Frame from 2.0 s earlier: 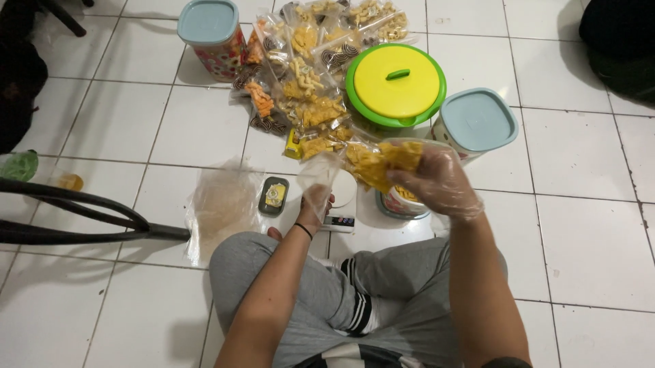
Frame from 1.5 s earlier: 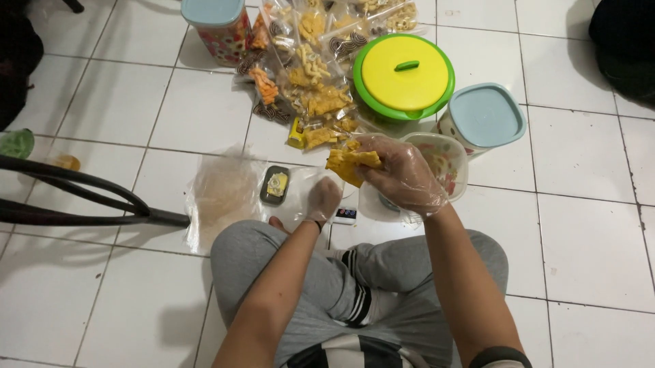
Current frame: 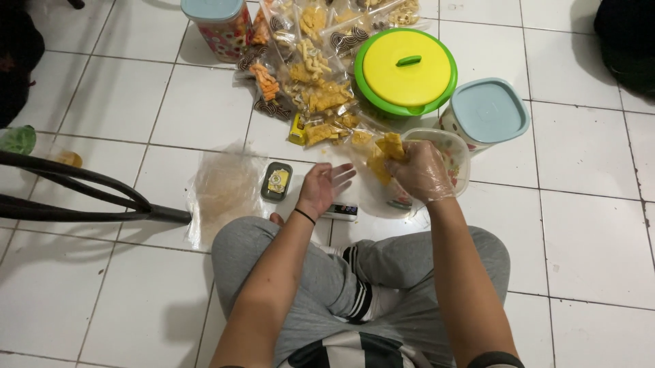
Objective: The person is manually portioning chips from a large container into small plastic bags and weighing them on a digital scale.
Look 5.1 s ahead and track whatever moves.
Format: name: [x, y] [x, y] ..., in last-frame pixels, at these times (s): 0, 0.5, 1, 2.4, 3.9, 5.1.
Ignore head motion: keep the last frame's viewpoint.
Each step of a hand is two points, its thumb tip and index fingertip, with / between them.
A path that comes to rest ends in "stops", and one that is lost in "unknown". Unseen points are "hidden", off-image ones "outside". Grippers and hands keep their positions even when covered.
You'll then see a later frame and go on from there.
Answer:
handful of yellow chips: [386, 156] [377, 160] [360, 159] [343, 173] [349, 173] [350, 178]
small clear plastic bag: [358, 170] [351, 166] [347, 164] [347, 164] [359, 156] [354, 153]
left hand: [330, 164]/[330, 168] [341, 171]/[348, 156] [333, 165]/[340, 159] [335, 165]/[342, 152] [347, 172]/[340, 164] [335, 171]/[335, 160]
right hand: [388, 166]/[392, 157] [375, 171]/[372, 167] [376, 155]/[373, 156] [366, 173]/[366, 165] [391, 150]/[385, 143] [365, 164]/[365, 156]

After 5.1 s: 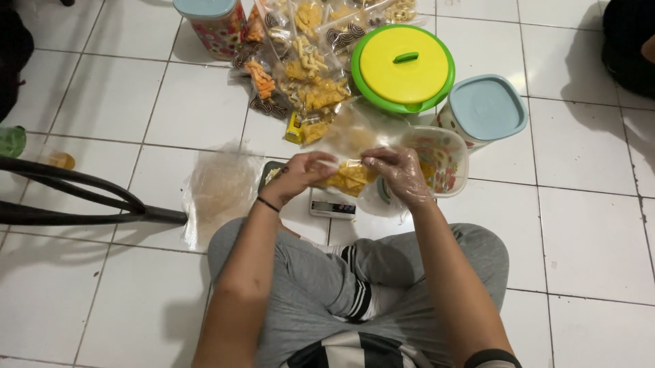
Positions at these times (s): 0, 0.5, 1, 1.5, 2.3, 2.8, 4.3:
small clear plastic bag: [353, 151] [352, 149] [349, 153] [352, 157] [344, 157] [346, 158] [346, 163]
left hand: [334, 169]/[334, 158] [346, 182]/[342, 169] [351, 183]/[348, 171] [344, 169]/[343, 167] [310, 157]/[310, 155] [314, 160]/[316, 158] [319, 164]/[322, 164]
right hand: [365, 162]/[364, 154] [369, 165]/[373, 161] [362, 170]/[362, 167] [363, 164]/[364, 161] [358, 158]/[357, 158] [363, 171]/[373, 163] [362, 210]/[364, 204]

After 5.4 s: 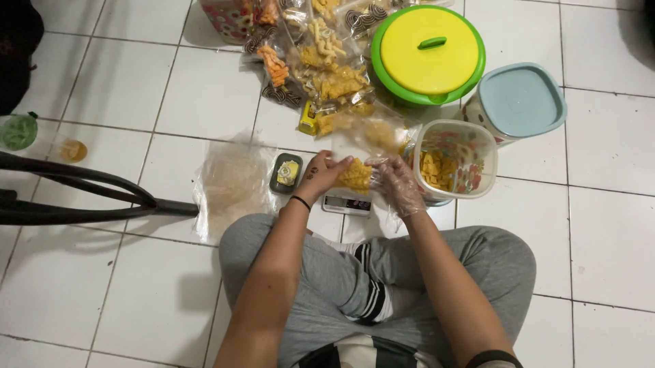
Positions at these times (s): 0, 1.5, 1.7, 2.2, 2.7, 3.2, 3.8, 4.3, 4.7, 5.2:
handful of yellow chips: [354, 175] [350, 190] [350, 190] [348, 187] [350, 196] [351, 210] [349, 215] stops
small clear plastic bag: [361, 154] [361, 178] [360, 178] [362, 179] [367, 187] [371, 201] stops
left hand: [353, 158]/[334, 157] [360, 191]/[353, 179] [360, 192]/[352, 179] [356, 186]/[351, 177] [359, 199]/[354, 187] [360, 212]/[358, 198] [358, 216]/[357, 203] stops
right hand: [381, 164]/[382, 164] [366, 172]/[377, 157] [364, 163]/[370, 160] [370, 156]/[373, 159] [386, 167]/[372, 148] [389, 180]/[372, 168] [380, 179]/[373, 173] [377, 182]/[375, 169] [378, 174]/[377, 162] [382, 171]/[381, 161]

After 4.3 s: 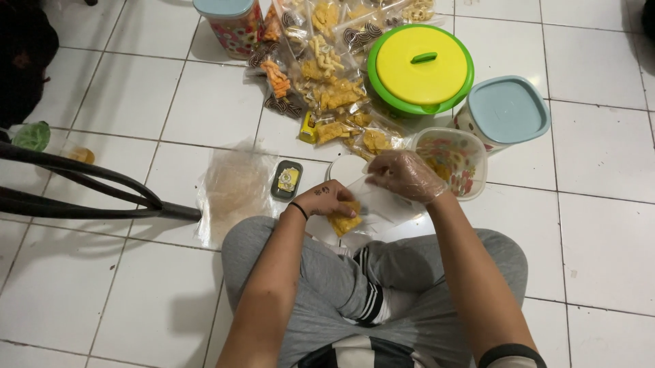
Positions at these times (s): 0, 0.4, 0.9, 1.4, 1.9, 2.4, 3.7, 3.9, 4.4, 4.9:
handful of yellow chips: [345, 218] [345, 217] [344, 217] [343, 200] [313, 154] [248, 146] [242, 138] [244, 141] [249, 140] [257, 141]
small clear plastic bag: [367, 206] [368, 205] [368, 204] [359, 178] [316, 128] [266, 123] [260, 124] [262, 124] [267, 123] [281, 125]
left hand: [354, 218]/[354, 207] [354, 216]/[353, 206] [355, 217]/[353, 208] [353, 198]/[351, 186] [282, 131]/[312, 144] [224, 130]/[239, 135] [216, 123]/[232, 128] [217, 126]/[232, 131] [223, 124]/[238, 131] [239, 131]/[251, 138]
right hand: [371, 183]/[370, 172] [372, 176]/[372, 165] [377, 174]/[376, 164] [372, 169]/[370, 165] [313, 133]/[317, 131] [302, 114]/[301, 116] [292, 166]/[290, 160] [289, 169]/[290, 165] [287, 165]/[291, 163] [307, 143]/[310, 140]

